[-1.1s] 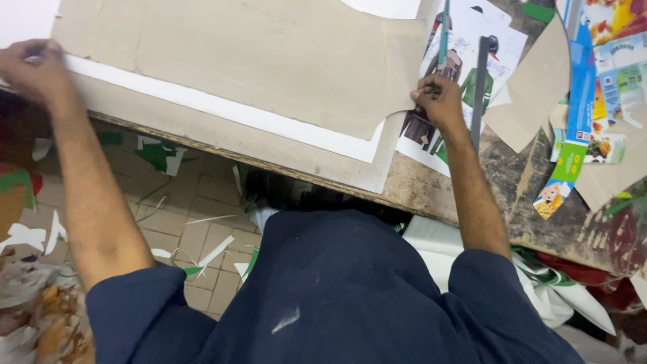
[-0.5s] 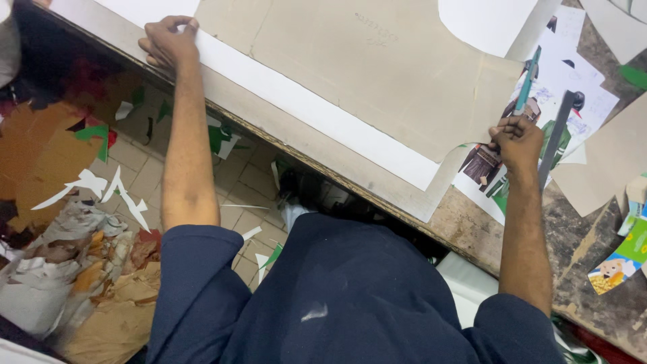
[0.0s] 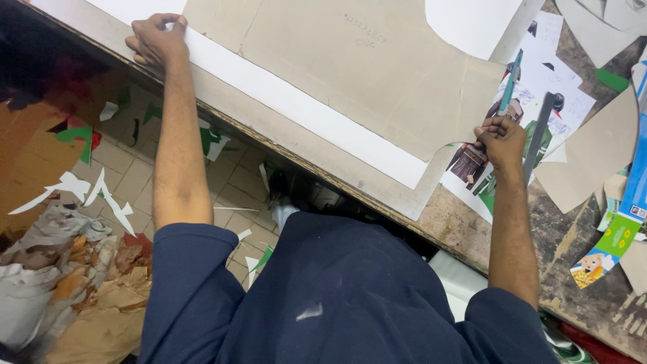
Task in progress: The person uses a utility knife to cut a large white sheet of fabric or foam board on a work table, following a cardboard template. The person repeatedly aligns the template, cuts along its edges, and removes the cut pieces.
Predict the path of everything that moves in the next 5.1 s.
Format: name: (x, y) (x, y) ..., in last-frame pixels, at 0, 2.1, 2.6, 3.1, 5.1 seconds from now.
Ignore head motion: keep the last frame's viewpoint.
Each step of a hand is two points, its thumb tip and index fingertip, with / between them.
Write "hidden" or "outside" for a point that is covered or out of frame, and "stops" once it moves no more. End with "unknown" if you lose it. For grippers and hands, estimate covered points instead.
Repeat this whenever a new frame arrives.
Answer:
beige cardboard template: (336, 55) (316, 70) stops
teal utility knife: (511, 84) (511, 84) (522, 71) (303, 94) (244, 109)
right hand: (477, 130)/(482, 126) (522, 130)/(535, 119) (521, 79)/(532, 75) (312, 102)/(298, 82) (249, 113)/(233, 103)

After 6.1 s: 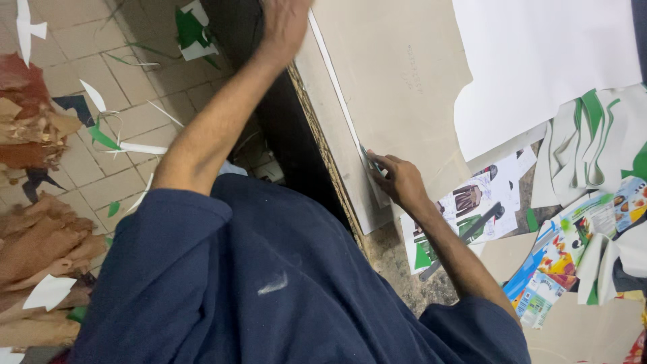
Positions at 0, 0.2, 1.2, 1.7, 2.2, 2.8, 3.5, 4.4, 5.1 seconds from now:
beige cardboard template: (389, 66) (389, 66) (389, 66) (389, 66) (389, 66) (389, 19) (399, 11) outside outside
teal utility knife: (373, 162) (376, 159) (369, 202) (411, 175) (417, 165) (422, 170) (434, 164) (433, 169) (431, 176)
thin white offcut strip: (335, 81) (335, 81) (340, 65) (330, 76) outside outside stops
left hand: (325, 25)/(325, 1) (356, 112)/(357, 71) (352, 128)/(360, 121) (329, 118)/(333, 115) outside outside outside outside outside
right hand: (371, 170)/(368, 154) (374, 169)/(369, 151) (377, 214)/(376, 193) (396, 177)/(415, 169) (395, 164)/(420, 169) (403, 165)/(414, 176) (417, 160)/(425, 162) stops

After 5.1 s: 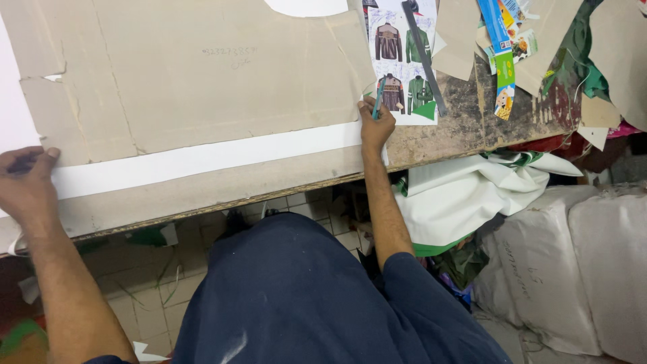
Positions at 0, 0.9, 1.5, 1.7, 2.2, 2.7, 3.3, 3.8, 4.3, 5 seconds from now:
beige cardboard template: (200, 67) (221, 73) (221, 71) (220, 71) (211, 65) (211, 65) (215, 69) (217, 67) (215, 70) (211, 69)
teal utility knife: (378, 99) (381, 99) (376, 96) (377, 96) (420, 112) (396, 155) (375, 118) (360, 108) (355, 109) (353, 109)
left hand: (54, 164)/(42, 160) (56, 148)/(47, 145) (52, 148)/(43, 148) (52, 147)/(43, 146) (52, 139)/(41, 137) (51, 139)/(42, 135) (51, 140)/(43, 135) (45, 140)/(38, 138) (39, 145)/(31, 145) (40, 142)/(31, 141)
right hand: (360, 103)/(367, 98) (362, 104)/(367, 99) (356, 103)/(360, 99) (356, 103)/(361, 99) (400, 110)/(401, 104) (387, 153)/(380, 150) (364, 124)/(366, 119) (350, 116)/(355, 117) stops

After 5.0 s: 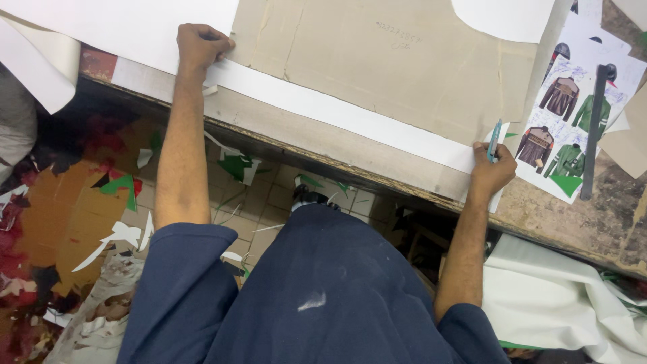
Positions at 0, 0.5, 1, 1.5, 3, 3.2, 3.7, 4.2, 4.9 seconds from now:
beige cardboard template: (375, 49) (379, 47) (374, 51) (381, 43) (390, 36) (390, 39) stops
teal utility knife: (493, 142) (504, 142) (524, 161) (421, 206) (358, 122) (358, 124) (349, 123) (259, 74) (277, 76)
left hand: (233, 45)/(229, 41) (238, 41)/(236, 35) (235, 45)/(233, 43) (236, 51)/(232, 47) (239, 41)/(236, 41) (238, 40)/(235, 41) (234, 44)/(231, 42) (224, 75)/(236, 50) (228, 79)/(242, 51)
right hand: (479, 145)/(485, 148) (488, 145)/(494, 147) (519, 165)/(510, 161) (418, 208)/(427, 200) (347, 105)/(381, 109) (347, 106)/(382, 110) (346, 108)/(377, 108) (244, 70)/(238, 59) (257, 77)/(253, 67)

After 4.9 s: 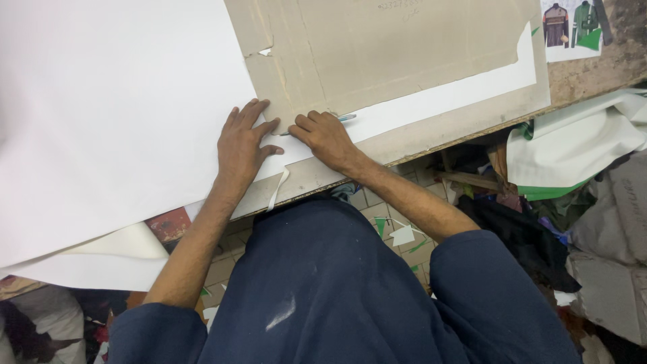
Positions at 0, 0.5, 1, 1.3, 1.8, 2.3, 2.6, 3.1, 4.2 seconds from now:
teal utility knife: (321, 124) (395, 100) (423, 89) (431, 91) (506, 70) (563, 65) (581, 73) (453, 135) (297, 152)
left hand: (279, 154)/(277, 122) (281, 153)/(279, 122) (372, 126)/(370, 86) (378, 110)/(380, 82) (373, 112)/(374, 86) (374, 113)/(375, 87) (376, 111)/(378, 84) (314, 101)/(334, 81) (281, 134)/(291, 124)
right hand: (303, 135)/(295, 130) (377, 105)/(369, 105) (400, 98)/(391, 96) (416, 97)/(407, 93) (489, 78)/(479, 75) (550, 69)/(548, 65) (561, 73)/(559, 65) (449, 141)/(453, 125) (298, 164)/(296, 145)

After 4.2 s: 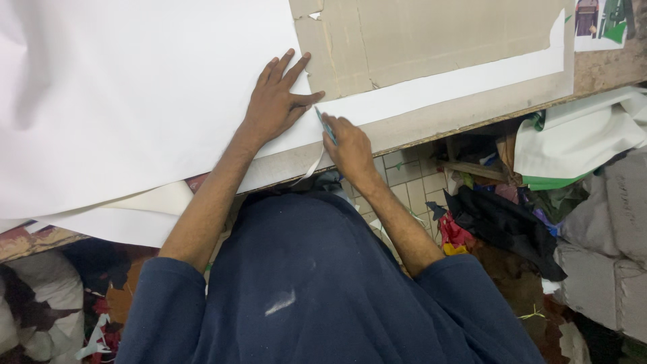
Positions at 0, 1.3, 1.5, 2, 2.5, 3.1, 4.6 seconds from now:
beige cardboard template: (430, 20) outside outside outside outside stops
teal utility knife: (327, 127) (577, 18) (566, 22) outside (565, 66) (574, 14) (594, 15)
wide white fabric strip: (445, 88) (445, 88) (445, 88) (445, 88) (451, 93) (433, 52) (444, 49)
left hand: (312, 108)/(323, 98) (332, 72)/(302, 43) (337, 51)/(293, 29) outside (372, 125)/(363, 117) (320, 79)/(304, 84) (328, 58)/(315, 59)
right hand: (327, 139)/(327, 120) (556, 23)/(577, 18) (553, 24)/(573, 21) outside (559, 70)/(567, 66) (556, 21)/(579, 13) (580, 27)/(597, 15)

